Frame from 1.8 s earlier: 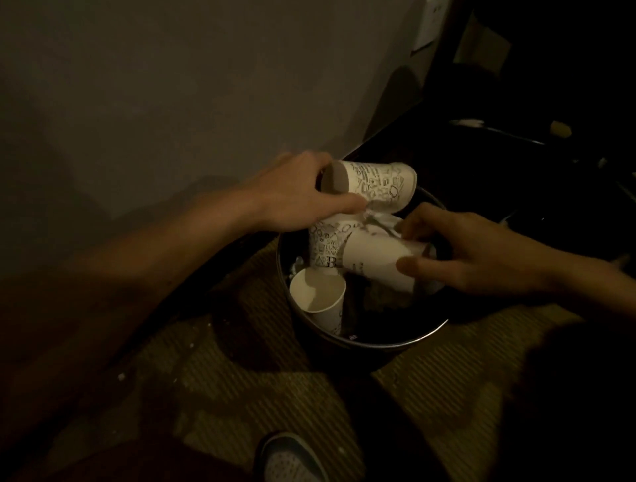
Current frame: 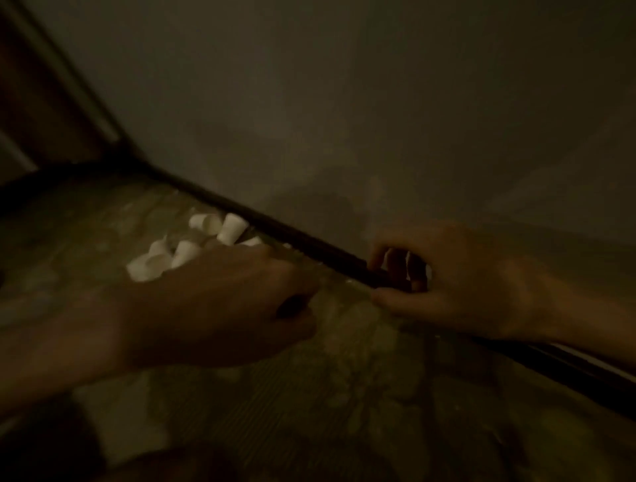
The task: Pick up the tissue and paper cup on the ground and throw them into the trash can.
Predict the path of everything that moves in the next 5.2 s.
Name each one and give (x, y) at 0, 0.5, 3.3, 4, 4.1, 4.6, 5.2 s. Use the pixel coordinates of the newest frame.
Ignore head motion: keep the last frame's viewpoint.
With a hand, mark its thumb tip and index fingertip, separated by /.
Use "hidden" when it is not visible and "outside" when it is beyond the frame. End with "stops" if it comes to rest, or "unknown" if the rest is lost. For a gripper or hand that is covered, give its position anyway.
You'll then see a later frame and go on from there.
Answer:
white paper cup with animal drawing: hidden (172, 276) (34, 263) (87, 188) (127, 186) hidden hidden
white smiley paper cup: hidden (203, 264) (75, 306) (131, 256) (158, 285) hidden hidden
white smiley paper cup: hidden (207, 236) (73, 240) (111, 151) (165, 143) hidden hidden
left hand: (330, 312)/(306, 312) (211, 288)/(209, 291) (43, 246)/(60, 252) (112, 171)/(132, 182) (161, 164)/(182, 177) unknown
right hand: (369, 298)/(370, 276) (228, 277)/(224, 270) (94, 248)/(116, 277) (168, 194)/(182, 230) (228, 199)/(242, 246) unknown

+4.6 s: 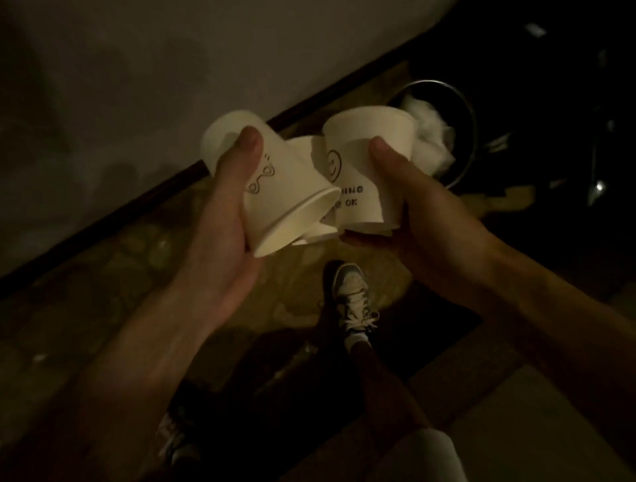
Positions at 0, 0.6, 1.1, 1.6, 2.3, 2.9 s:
white paper cup with animal drawing: (268, 182) (431, 117) (409, 117) (402, 142) (406, 129) hidden
white smiley paper cup: (310, 179) (426, 157) (428, 133) (415, 123) (415, 123) hidden
white smiley paper cup: (367, 169) (478, 125) (487, 130) (471, 129) (460, 113) hidden
left hand: (261, 142)/(291, 155) (450, 90)/(435, 110) (431, 105)/(410, 114) (411, 146)/(396, 125) (381, 146)/(367, 152) outside
right hand: (369, 146)/(345, 160) (471, 114)/(458, 135) (477, 131)/(485, 140) (464, 128)/(480, 139) (429, 161)/(434, 152) outside

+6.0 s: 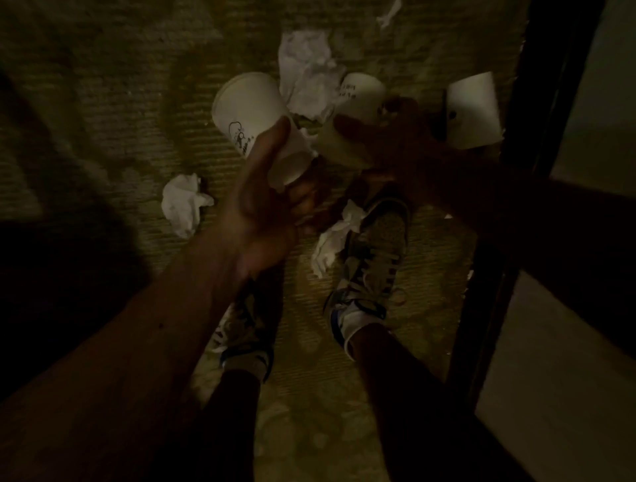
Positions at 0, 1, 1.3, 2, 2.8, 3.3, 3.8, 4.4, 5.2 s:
white paper cup with cartoon figure: (260, 127) (338, 47) hidden hidden hidden hidden hidden outside outside
white smiley paper cup: (353, 117) (399, 141) hidden hidden hidden hidden hidden hidden outside
white paper cup with animal drawing: (473, 111) (446, 109) outside hidden hidden hidden hidden outside outside
left hand: (293, 125)/(326, 159) (379, 75)/(378, 106) unknown
right hand: (337, 126)/(386, 104) (433, 108)/(471, 89) outside unknown

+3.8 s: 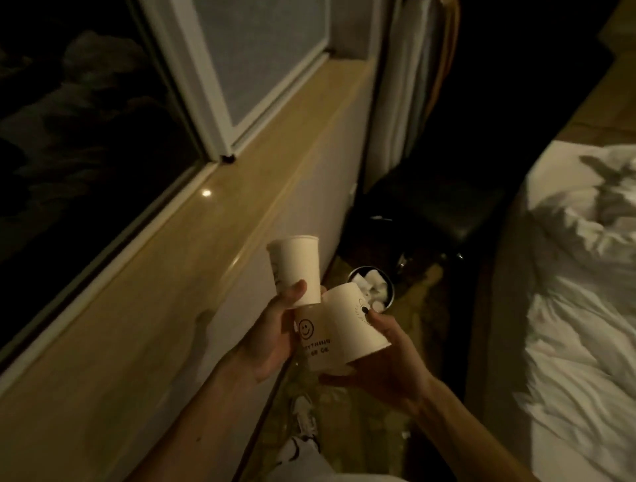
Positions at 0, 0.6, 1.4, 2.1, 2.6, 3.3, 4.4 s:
white paper cup with cartoon figure: (295, 269) (364, 242) (364, 265) (379, 290) stops
white smiley paper cup: (317, 337) (360, 279) (391, 276) (393, 294) (387, 290) (375, 300) (368, 274)
white paper cup with animal drawing: (354, 322) (390, 269) (408, 269) (407, 289) (402, 281) (408, 292) (393, 283)
left hand: (312, 292)/(325, 292) (372, 245)/(376, 265) (375, 266)/(362, 273) (378, 295)/(370, 285) (384, 287)/(384, 285) (371, 300)/(374, 303) (364, 272)/(360, 276)
right hand: (359, 317)/(334, 315) (394, 264)/(371, 275) (414, 267)/(399, 278) (414, 290)/(399, 293) (408, 282)/(390, 285) (414, 292)/(402, 298) (398, 283)/(387, 286)

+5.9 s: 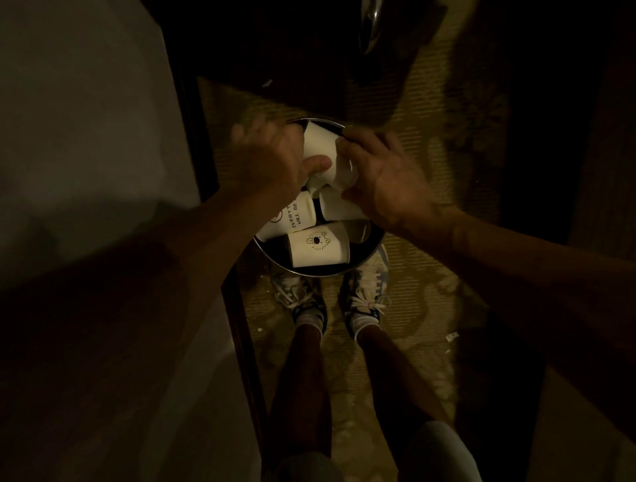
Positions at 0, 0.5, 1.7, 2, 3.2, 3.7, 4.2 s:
white paper cup with animal drawing: (326, 154) (458, 207) hidden hidden hidden hidden hidden
left hand: (326, 155)/(287, 135) outside/(587, 69) unknown
right hand: (343, 191)/(339, 134) outside unknown

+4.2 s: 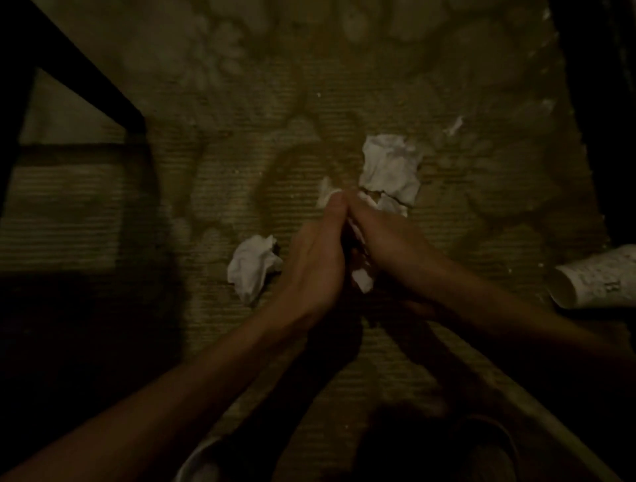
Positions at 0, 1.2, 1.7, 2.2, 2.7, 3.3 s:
long crumpled tissue: (353, 234) (377, 253) (384, 287) (453, 287) (422, 256) (478, 253)
balled-up tissue: (252, 266) (304, 254) (384, 272) (457, 288) (424, 257) (483, 252)
small crumpled tissue: (389, 206) (389, 206) (389, 206) (385, 200) (421, 247) (479, 253)
flat wrinkled tissue: (391, 167) (391, 167) (391, 167) (391, 167) (391, 167) (405, 182)
left hand: (340, 193)/(388, 233) (298, 196)/(308, 226) (386, 241)/(395, 275) (409, 207)/(413, 216) (433, 186)/(469, 226) (413, 181)/(407, 164)
right hand: (341, 216)/(349, 229) (358, 212)/(355, 218) (367, 215)/(338, 235) (452, 217)/(449, 246) (431, 192)/(393, 216) (486, 189)/(455, 218)

